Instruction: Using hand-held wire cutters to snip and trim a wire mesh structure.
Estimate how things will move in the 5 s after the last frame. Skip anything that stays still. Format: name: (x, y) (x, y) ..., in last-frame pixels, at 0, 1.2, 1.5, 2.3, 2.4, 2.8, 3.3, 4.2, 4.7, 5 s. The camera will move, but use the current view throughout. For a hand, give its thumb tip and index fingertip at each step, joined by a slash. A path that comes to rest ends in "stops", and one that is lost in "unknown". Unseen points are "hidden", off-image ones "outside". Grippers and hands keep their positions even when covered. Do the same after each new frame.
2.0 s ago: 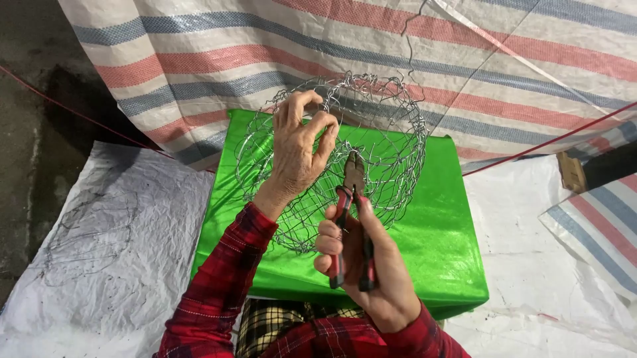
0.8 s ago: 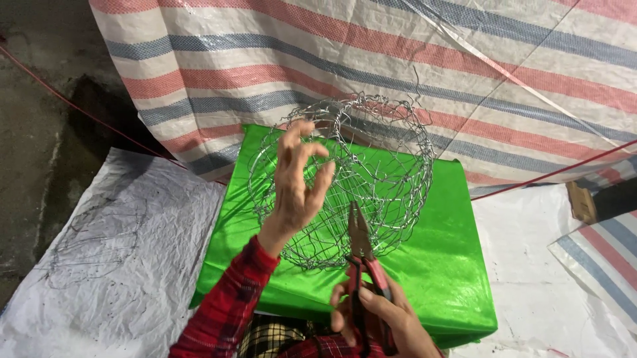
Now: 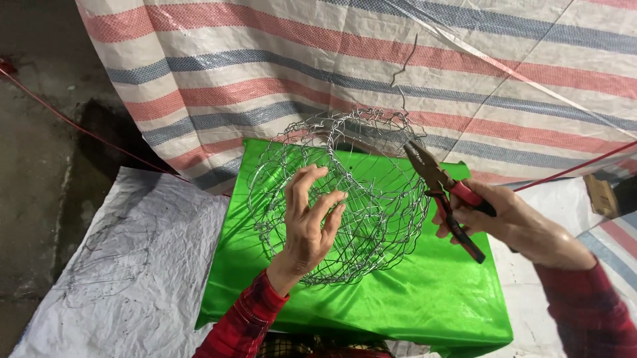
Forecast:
red and black handled pliers: (445, 191) (436, 177) (429, 182) (422, 183) (423, 183) (431, 168) (425, 189) (421, 202) (414, 205) (416, 209)
round wire mesh basket: (340, 195) (335, 196) (331, 197) (327, 196) (326, 197) (324, 196) (324, 198) (318, 198) stops
left hand: (344, 203)/(344, 195) (341, 209)/(344, 212) (341, 209)/(341, 213) (347, 210)/(342, 212) (346, 211)/(341, 211) (345, 211)/(341, 212) (344, 211)/(340, 212) stops
right hand: (456, 216)/(444, 210) (455, 192)/(453, 192) (452, 195)/(448, 196) (436, 192)/(442, 196) (439, 188)/(446, 199) (447, 173)/(455, 182) (454, 203)/(453, 196) (446, 220)/(448, 216) (428, 222)/(441, 215) (424, 222)/(435, 221)

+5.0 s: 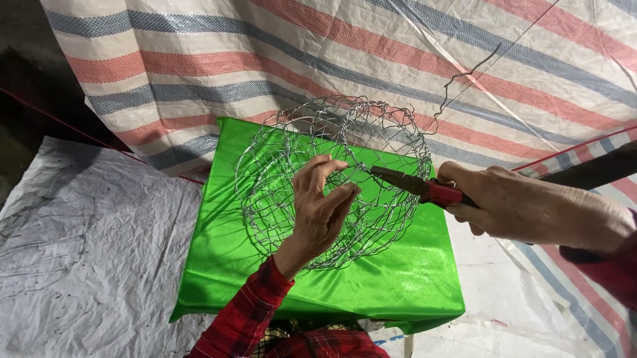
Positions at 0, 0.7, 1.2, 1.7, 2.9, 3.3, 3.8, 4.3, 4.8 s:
red and black handled pliers: (434, 192) (431, 198) (422, 207) (445, 219) (405, 231) (407, 225) (407, 218) stops
round wire mesh basket: (333, 181) (334, 180) (337, 181) (341, 180) (348, 182) stops
right hand: (443, 203)/(451, 203) (445, 213)/(442, 223) (439, 220)/(421, 223) (455, 244)/(433, 241) (417, 254)/(395, 252) (417, 252)/(397, 242) (412, 242)/(399, 234) (417, 244)/(402, 242) (415, 244)/(407, 243)

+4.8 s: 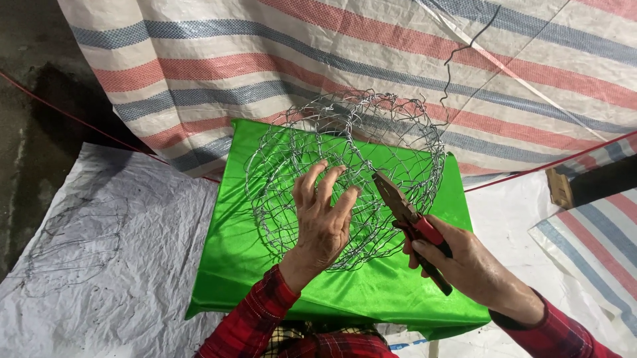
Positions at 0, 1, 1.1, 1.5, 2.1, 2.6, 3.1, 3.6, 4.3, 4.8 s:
red and black handled pliers: (410, 221) (409, 222) (411, 223) (405, 220) (406, 221) (410, 217) (414, 209) (448, 220) (462, 217) (443, 221)
round wire mesh basket: (345, 179) (344, 178) (346, 179) (345, 180) (343, 178) (345, 179) (344, 176) (341, 177) (367, 185) (370, 179)
left hand: (348, 196)/(354, 193) (349, 193)/(353, 191) (355, 193)/(354, 191) (348, 199)/(355, 197) (357, 194)/(359, 186) (357, 195)/(357, 190) (354, 191)/(351, 193) (327, 186)/(332, 174) (336, 158)/(322, 132) (351, 148)/(330, 139)
right hand: (416, 247)/(409, 245) (416, 250)/(409, 245) (417, 250)/(405, 242) (413, 251)/(408, 245) (416, 250)/(414, 243) (423, 241)/(420, 234) (434, 227)/(435, 218) (451, 252)/(437, 227) (452, 230)/(448, 215) (435, 231)/(431, 221)

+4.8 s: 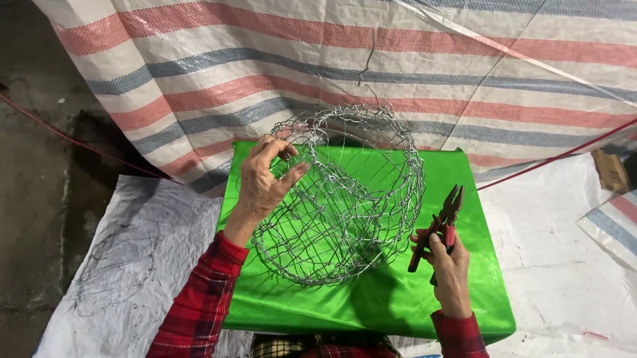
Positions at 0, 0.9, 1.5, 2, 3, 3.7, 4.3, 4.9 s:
red and black handled pliers: (442, 226) (437, 247) (468, 115) (389, 70) (412, 100) (410, 126) (405, 125) (399, 91)
round wire mesh basket: (336, 193) (322, 141) (319, 162) (307, 164) (309, 168) (313, 177) (317, 182) (301, 170)
left hand: (311, 165)/(294, 158) (293, 152)/(276, 154) (298, 198)/(282, 198) (285, 206)/(276, 206) (288, 226)/(283, 223) (286, 248)/(263, 242) (278, 242)/(274, 227) (264, 219)/(263, 217)
right hand: (433, 237)/(431, 226) (432, 250)/(428, 247) (442, 130)/(452, 115) (385, 95)/(386, 83) (391, 117)/(396, 100) (385, 136)/(392, 117) (383, 136)/(387, 130) (374, 107)/(387, 87)

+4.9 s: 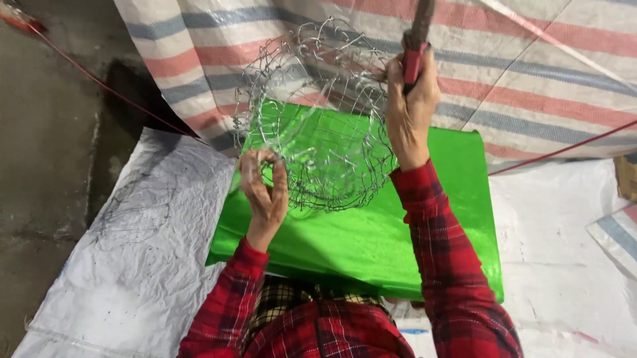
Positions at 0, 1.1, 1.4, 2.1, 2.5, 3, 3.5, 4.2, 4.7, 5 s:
red and black handled pliers: (414, 48) (422, 70) (416, 168) (342, 225) (345, 221) (337, 200) (345, 185) (352, 173) stops
round wire mesh basket: (317, 117) (303, 135) (299, 122) (298, 126) (296, 125) (297, 126) (296, 126) (297, 128) stops
left hand: (279, 161)/(278, 161) (282, 117)/(264, 97) (260, 172)/(258, 168) (295, 187)/(294, 178) (289, 187)/(290, 177) (301, 172)/(298, 171) (299, 173)/(298, 163) (300, 177)/(302, 162) (303, 171)/(303, 162) (305, 174)/(308, 165)
right hand: (390, 63)/(403, 43) (406, 78)/(409, 74) (405, 183)/(418, 166) (350, 241)/(345, 240) (351, 240)/(345, 235) (344, 222)/(333, 207) (346, 211)/(344, 195) (355, 198)/(361, 184) (356, 191)/(363, 174) (360, 192)/(360, 172)

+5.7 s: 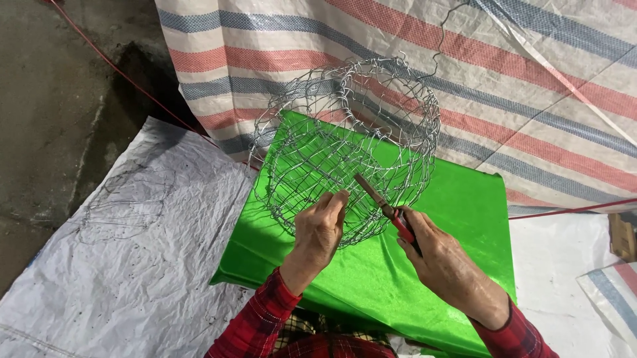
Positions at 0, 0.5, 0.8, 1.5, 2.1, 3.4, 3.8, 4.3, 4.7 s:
red and black handled pliers: (391, 214) (394, 216) (400, 211) (400, 214) (398, 211) (376, 245) (373, 239) (369, 234) (374, 235)
left hand: (344, 202)/(347, 193) (344, 201)/(347, 195) (342, 201)/(348, 195) (341, 202)/(348, 194) (343, 200)/(347, 192) (336, 202)/(335, 198) (333, 207)/(332, 199) stops
right hand: (400, 243)/(397, 218) (408, 242)/(404, 212) (421, 227)/(418, 202) (421, 235)/(411, 202) (424, 228)/(415, 202) (393, 266)/(367, 257) (390, 261)/(366, 256) (389, 254)/(366, 250) (390, 249)/(371, 246)

